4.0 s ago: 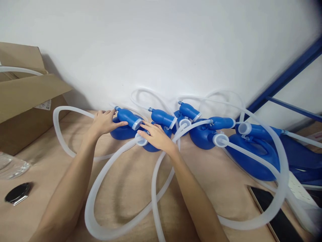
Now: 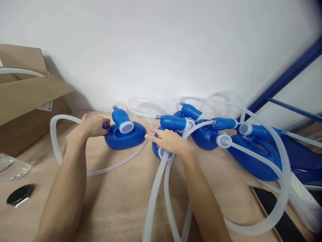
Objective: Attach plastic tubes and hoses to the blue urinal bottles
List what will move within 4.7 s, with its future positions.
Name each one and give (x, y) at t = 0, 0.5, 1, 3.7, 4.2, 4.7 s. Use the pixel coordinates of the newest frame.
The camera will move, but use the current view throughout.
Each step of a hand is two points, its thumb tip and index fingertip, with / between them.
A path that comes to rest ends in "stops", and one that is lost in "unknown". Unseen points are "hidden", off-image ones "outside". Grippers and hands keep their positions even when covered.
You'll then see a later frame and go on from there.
blue urinal bottle: (125, 138) (131, 137) (130, 136) (127, 138) (128, 138) (130, 134)
blue funnel attachment: (121, 118) (129, 116) (128, 115) (126, 118) (127, 118) (131, 115)
white corrugated hose: (93, 173) (100, 169) (101, 167) (87, 171) (92, 170) (92, 170)
translucent lid with tether ring: (127, 127) (134, 126) (132, 124) (132, 128) (133, 127) (139, 122)
white plastic rim collar: (126, 124) (133, 123) (131, 122) (131, 125) (132, 125) (138, 120)
white corrugated hose: (149, 222) (144, 216) (134, 212) (127, 195) stops
left hand: (107, 130)/(108, 129) (118, 119)/(116, 121) (115, 112)/(112, 111) (112, 117)/(93, 123) (99, 119)/(84, 128) (116, 134)/(116, 131)
right hand: (145, 135)/(148, 131) (143, 136)/(145, 126) (139, 137)/(140, 119) (136, 133)/(135, 119) (139, 133)/(136, 121) (140, 130)/(139, 117)

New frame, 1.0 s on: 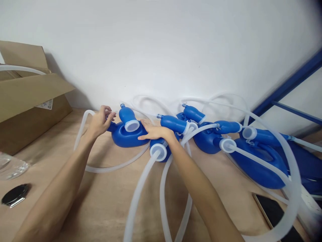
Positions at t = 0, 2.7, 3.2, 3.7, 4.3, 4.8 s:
blue funnel attachment: (128, 116) (126, 119) (127, 119) (131, 116) (131, 115) (134, 120)
white corrugated hose: (98, 170) (82, 175) (87, 174) stops
translucent lid with tether ring: (132, 126) (132, 129) (133, 129) (139, 124) (139, 124) (145, 126)
white plastic rim collar: (131, 123) (131, 127) (132, 126) (138, 122) (138, 123) (144, 126)
white corrugated hose: (130, 222) (123, 205) stops
left hand: (115, 113)/(112, 111) (111, 118)/(92, 123) (98, 119)/(83, 128) (115, 135)/(116, 132) (136, 134)/(139, 115) (122, 113)/(124, 107)
right hand: (138, 139)/(140, 120) (136, 135)/(135, 121) (139, 134)/(136, 122) (140, 131)/(139, 118) (139, 126)/(138, 113) (138, 126)/(135, 114)

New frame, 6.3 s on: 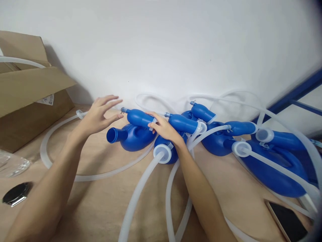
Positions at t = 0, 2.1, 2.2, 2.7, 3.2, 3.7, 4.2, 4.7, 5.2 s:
blue urinal bottle: (137, 139) (139, 139) (139, 140) (140, 138) (120, 127) (117, 112) stops
blue funnel attachment: (140, 119) (144, 119) (142, 120) (150, 115) (156, 108) (142, 122) (146, 121) (136, 109) (154, 131)
translucent lid with tether ring: (154, 124) (159, 116) (159, 116) (167, 111) (181, 106) (168, 114) (176, 113) (166, 107) (162, 108)
white plastic rim collar: (152, 124) (158, 115) (157, 115) (166, 111) (179, 105) (166, 112) (170, 115) (161, 99) (164, 125)
left hand: (125, 114)/(123, 102) (100, 125)/(92, 125) (97, 118)/(91, 116) (130, 147)/(134, 132) (115, 130)/(113, 123) (141, 133)/(137, 112) (140, 129)/(137, 114) (138, 126)/(124, 100) (152, 143)/(154, 121)
right hand: (148, 124)/(143, 113) (153, 112)/(153, 106) (151, 114)/(151, 110) (158, 106)/(162, 108) (169, 102)/(171, 94) (164, 107)/(156, 106) (180, 100)/(162, 102) (161, 100)/(167, 97) (157, 113)/(172, 87)

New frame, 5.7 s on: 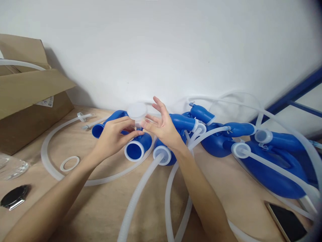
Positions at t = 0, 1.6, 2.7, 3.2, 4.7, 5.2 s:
blue urinal bottle: (116, 118) (116, 118) (116, 118) (116, 118) (119, 129) (129, 130)
blue funnel attachment: (139, 145) (143, 129) (155, 124) (149, 128) (102, 111) (116, 113)
translucent lid with tether ring: (137, 112) (79, 146) stops
white plastic rim collar: (134, 151) (124, 130) (71, 139) hidden (73, 164) (73, 164)
white corrugated hose: (126, 222) (126, 222) (126, 222) (126, 222) (154, 219) (151, 217)
left hand: (144, 131)/(139, 132) (94, 134)/(91, 124) (85, 137)/(73, 136) (124, 145)/(127, 114) (88, 103)/(93, 110) (110, 104)/(113, 110)
right hand: (139, 123)/(154, 94) (147, 138)/(140, 115) (158, 135)/(153, 111) (151, 139)/(147, 112) (167, 138)/(166, 131) (164, 139)/(163, 133)

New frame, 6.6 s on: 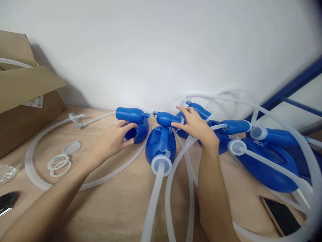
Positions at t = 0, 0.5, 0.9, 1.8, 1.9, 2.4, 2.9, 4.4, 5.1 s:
blue urinal bottle: (139, 132) (116, 122) (109, 123) (106, 123) stops
blue funnel attachment: (131, 115) (103, 106) (88, 105) stops
blue funnel attachment: (169, 120) (173, 121) (175, 121) (173, 123) (174, 123) (173, 122) (173, 122) (175, 120) (176, 121)
white corrugated hose: (149, 222) (149, 222) (149, 222) (138, 218) (137, 218) (137, 218) (140, 218) hidden (146, 211)
left hand: (134, 138)/(137, 128) (100, 124)/(101, 117) (100, 115)/(93, 115) (162, 119)/(162, 121) (162, 119)/(161, 122) (159, 118)/(157, 123) (161, 123)/(163, 115) unknown
right hand: (172, 121)/(176, 107) (175, 127)/(177, 110) (178, 128)/(177, 115) (176, 130)/(177, 119) (176, 130)/(176, 119) (176, 129)/(176, 119) (175, 128)/(173, 116) (177, 126)/(177, 115) (180, 126)/(181, 116)

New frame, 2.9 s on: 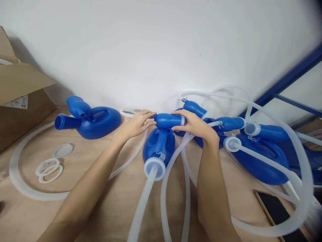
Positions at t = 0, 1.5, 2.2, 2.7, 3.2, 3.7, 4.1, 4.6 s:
blue urinal bottle: (159, 147) (162, 144) (161, 143) (155, 146) (152, 144) (156, 146) (156, 145) (154, 150)
blue funnel attachment: (168, 121) (171, 119) (172, 120) (163, 120) (152, 116) (153, 116) (155, 117) (160, 122)
right hand: (171, 127)/(169, 115) (173, 125)/(173, 114) (176, 124)/(176, 115) (168, 128)/(164, 113) (158, 129)/(160, 105) (166, 128)/(161, 105) (168, 128)/(163, 107) (168, 113)/(165, 120)

